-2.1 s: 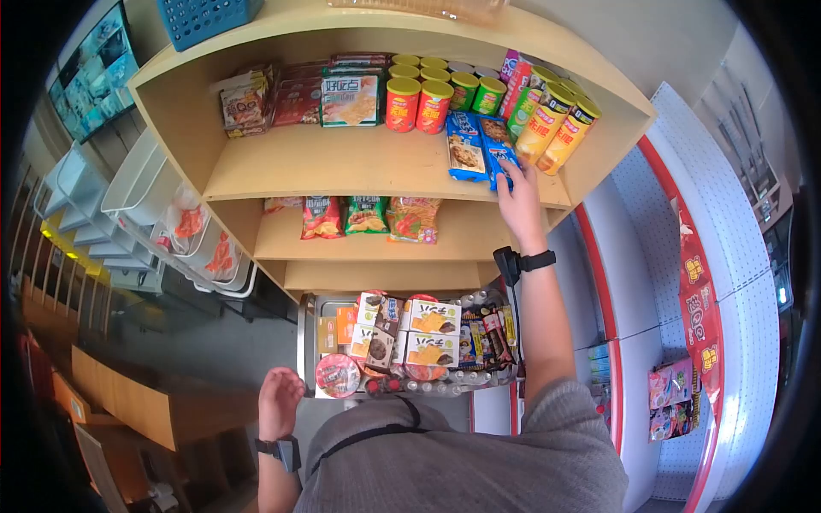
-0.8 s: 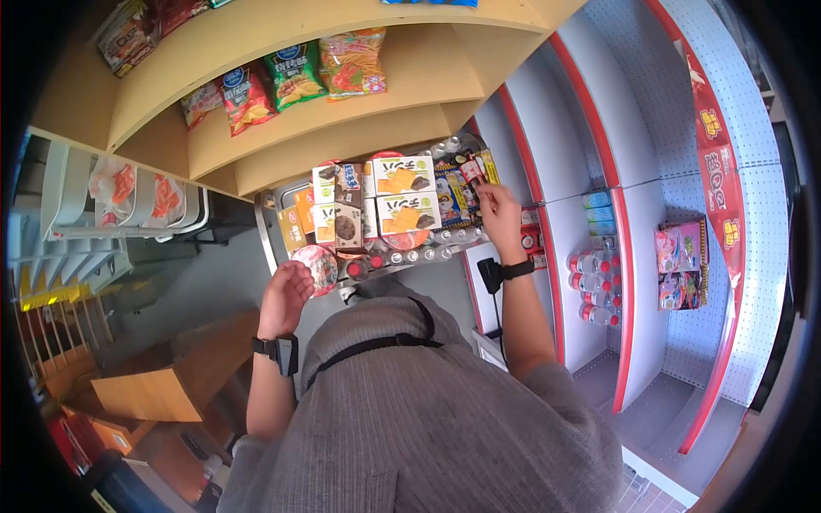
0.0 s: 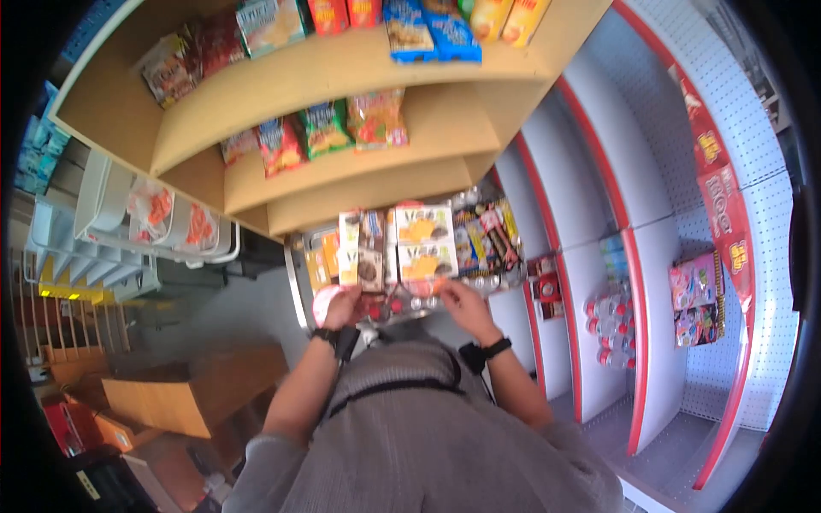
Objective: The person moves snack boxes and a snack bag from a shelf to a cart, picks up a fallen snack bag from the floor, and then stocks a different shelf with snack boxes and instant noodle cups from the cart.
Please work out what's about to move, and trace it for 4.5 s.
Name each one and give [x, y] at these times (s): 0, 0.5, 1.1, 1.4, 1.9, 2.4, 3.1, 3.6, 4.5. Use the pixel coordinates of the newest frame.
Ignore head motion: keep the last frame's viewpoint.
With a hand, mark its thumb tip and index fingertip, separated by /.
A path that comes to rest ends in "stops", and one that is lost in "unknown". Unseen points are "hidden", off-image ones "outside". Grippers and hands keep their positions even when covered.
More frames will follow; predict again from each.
brown chocolate cookie pack: [371, 251] [377, 250] [412, 213] [457, 35] [435, 10] [429, 15] [449, 34] stops
left hand: [359, 286]/[366, 288] [367, 283]/[370, 285] [351, 299]/[364, 307] [309, 315]/[319, 317] [281, 341]/[290, 343] [285, 332]/[295, 334] [308, 317]/[317, 320] [339, 272]/[333, 265] [346, 275]/[338, 274]
right hand: [443, 294]/[443, 289] [422, 292]/[420, 282] [439, 253]/[446, 222] [482, 52]/[474, 47] [429, 19]/[437, 19] [416, 33]/[427, 15] [471, 242]/[477, 225] [445, 246]/[457, 240] [443, 257]/[452, 250]

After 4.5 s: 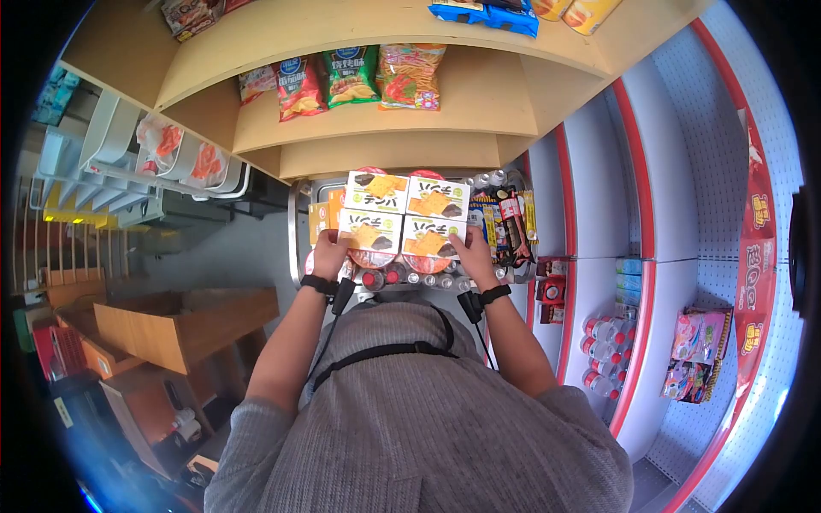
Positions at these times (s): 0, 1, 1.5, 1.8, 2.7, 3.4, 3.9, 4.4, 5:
steel cart: [410, 232] [410, 232] [413, 234] [417, 235] [415, 234] [408, 234] [407, 243] [408, 242] [414, 254]
white and yellow cracker box: [369, 232] [374, 229] [377, 229] [370, 233] [363, 239] [361, 241] [358, 242] [354, 239] [341, 248]
left hand: [345, 237]/[339, 233] [286, 268]/[278, 264] [301, 258]/[291, 255] [298, 260]/[291, 259] [293, 259]/[289, 262] [288, 261]/[286, 265] [284, 267]/[283, 271] [276, 280]/[279, 283] [379, 399]/[377, 400]
right hand: [452, 238]/[463, 232] [488, 281]/[492, 275] [497, 330]/[500, 326] [545, 260]/[550, 256] [537, 231]/[534, 241] [532, 235]/[525, 243] [532, 234]/[526, 241] [530, 237]/[527, 242] [538, 259]/[534, 260]

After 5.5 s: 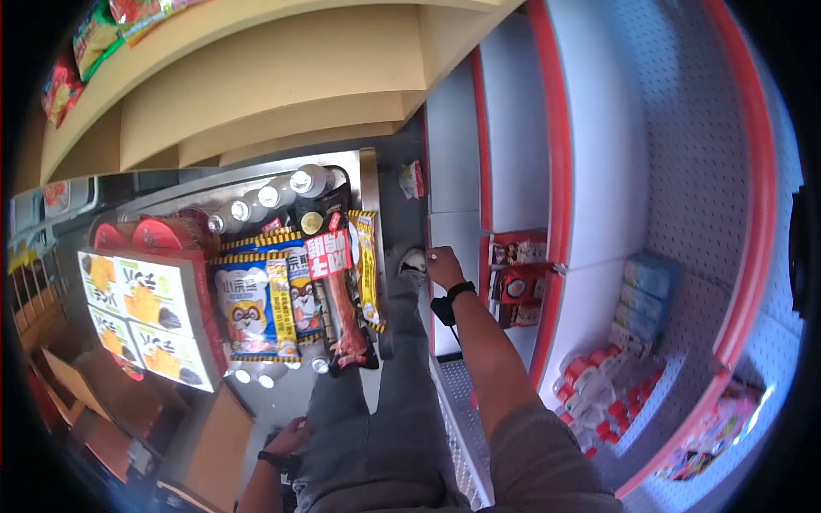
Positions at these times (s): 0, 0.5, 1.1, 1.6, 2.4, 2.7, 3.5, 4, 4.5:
steel cart: [231, 276] [231, 276] [231, 276] [231, 276] [231, 276] [231, 276] [231, 276] [217, 264] [218, 270]
white snack bag with red edge: [412, 180] [412, 180] [412, 180] [404, 196] [427, 351] [410, 383] [374, 419] [335, 426] [317, 426]
white and yellow cracker box: [115, 337] [115, 337] [115, 337] [115, 337] [115, 337] [115, 337] [115, 337] [129, 339] [132, 338]
left hand: [310, 426]/[304, 421] [364, 412]/[340, 394] [341, 389]/[326, 381] [348, 411]/[337, 409] [246, 403]/[253, 400] [230, 407]/[234, 403] [166, 359]/[162, 355] [116, 302]/[114, 284] [121, 308]/[110, 282]
right hand: [429, 259]/[428, 253] [419, 233]/[419, 224] [410, 198]/[413, 191] [409, 198]/[416, 198] [430, 403]/[445, 405] [417, 422]/[428, 427] [370, 447]/[378, 448] [334, 459]/[342, 459] [312, 458]/[320, 459]

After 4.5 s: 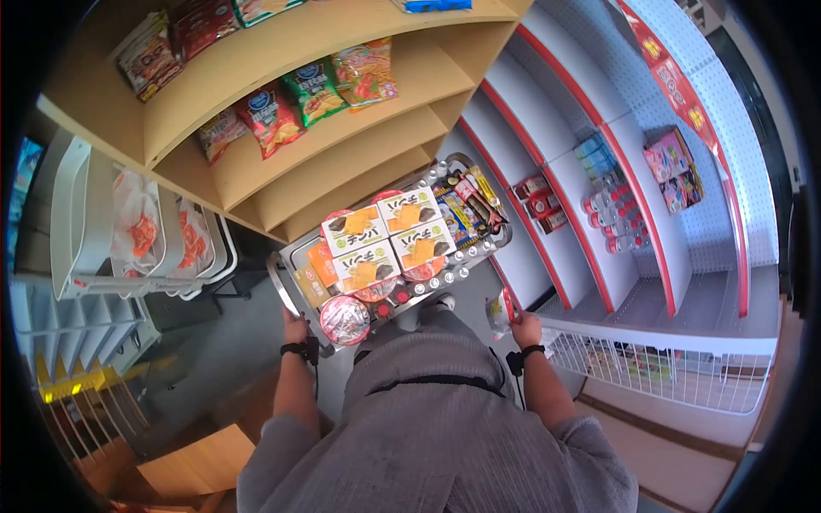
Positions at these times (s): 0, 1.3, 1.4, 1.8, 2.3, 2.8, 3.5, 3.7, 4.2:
white snack bag with red edge: [500, 312] [491, 327] [494, 319] [450, 297] [331, 303] [331, 297] [298, 267] [273, 191] [214, 160]
white and yellow cracker box: [367, 267] [373, 246] [373, 246] [374, 244] hidden hidden hidden [369, 251] [369, 251]
left hand: [303, 314]/[284, 300] [305, 304]/[288, 284] [306, 304]/[288, 285] [300, 304]/[286, 295] [308, 342]/[311, 303] [299, 316]/[302, 297] [284, 304]/[323, 287] [253, 314]/[285, 299] [226, 359]/[235, 349]
right hand: [513, 324]/[518, 321] [507, 341]/[512, 339] [510, 332]/[516, 329] [496, 302]/[500, 296] [381, 304]/[393, 296] [383, 270]/[368, 256] [319, 273]/[298, 232] [284, 202]/[287, 174] [217, 161]/[223, 131]

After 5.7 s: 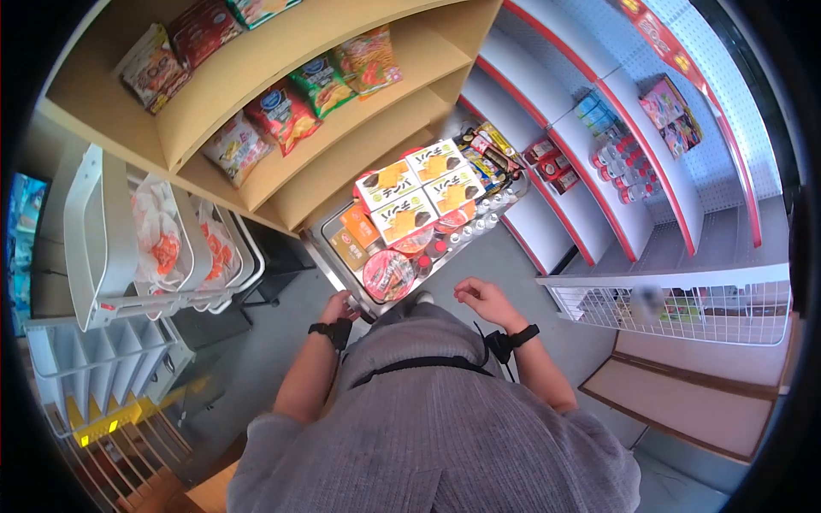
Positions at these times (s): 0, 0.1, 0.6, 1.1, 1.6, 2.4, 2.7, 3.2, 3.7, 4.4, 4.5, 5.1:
steel cart: [416, 215] [416, 215] [416, 215] [417, 213] [416, 212] [442, 227] [446, 225] [451, 228] [461, 239] [475, 244] [478, 245] [487, 242]
white and yellow cracker box: [403, 217] [403, 217] [403, 217] [403, 216] [405, 216] [442, 233] [451, 235] [459, 241] [479, 256] [495, 264] [498, 265] [513, 281]
left hand: [348, 291]/[349, 292] [349, 296]/[351, 296] [350, 315]/[354, 315] [318, 260]/[317, 263] [335, 269]/[337, 273] [381, 305]/[382, 305] [393, 317]/[395, 314] [400, 321]/[403, 326] [390, 311]/[395, 318] [389, 293]/[392, 299] [381, 279]/[385, 284] [413, 183]/[413, 188]
right hand: [461, 294]/[458, 292] [471, 294]/[468, 294] [472, 306]/[471, 309] [465, 337]/[462, 339] [418, 341]/[411, 343] [404, 332]/[393, 334] [425, 321]/[417, 317] [441, 327]/[434, 324] [473, 339]/[469, 335] [501, 339]/[500, 337] [505, 339]/[503, 338] [530, 336]/[528, 334]

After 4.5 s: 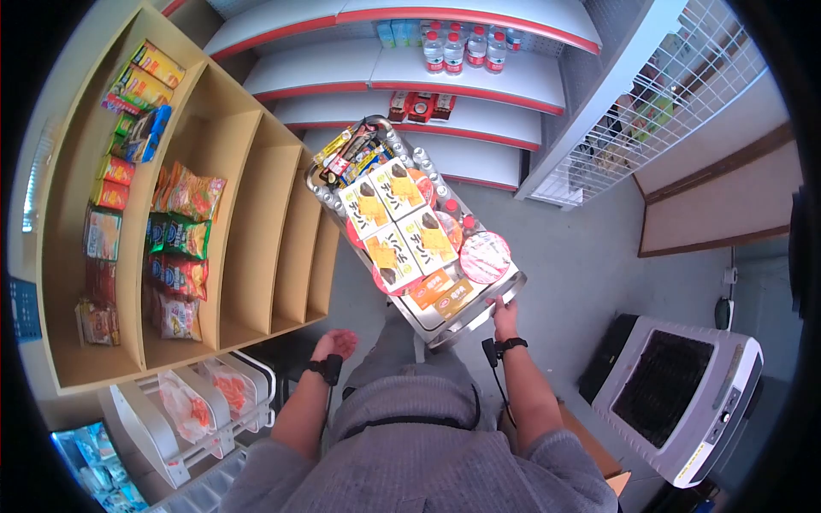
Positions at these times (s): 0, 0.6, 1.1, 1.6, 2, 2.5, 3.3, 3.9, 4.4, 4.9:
steel cart: [412, 231] [419, 217] [425, 204] [430, 193] [434, 188] stops
white and yellow cracker box: [427, 239] [462, 238] [470, 212] [464, 188] [471, 183] [478, 184] [475, 174] [475, 163] stops
left hand: [340, 330]/[347, 332] [304, 238]/[309, 242] [290, 274]/[294, 278] [329, 296]/[335, 298] [332, 294]/[338, 297] [336, 268]/[343, 271] [390, 300]/[396, 297] [399, 354]/[404, 349] [400, 367]/[404, 363] [383, 324]/[388, 320]
right hand: [499, 295]/[500, 294] [526, 271]/[525, 270] [541, 229]/[539, 228] [541, 191]/[539, 189] [545, 183]/[543, 180] [545, 175]/[545, 173] [550, 161]/[556, 157] [484, 165]/[486, 147] stops

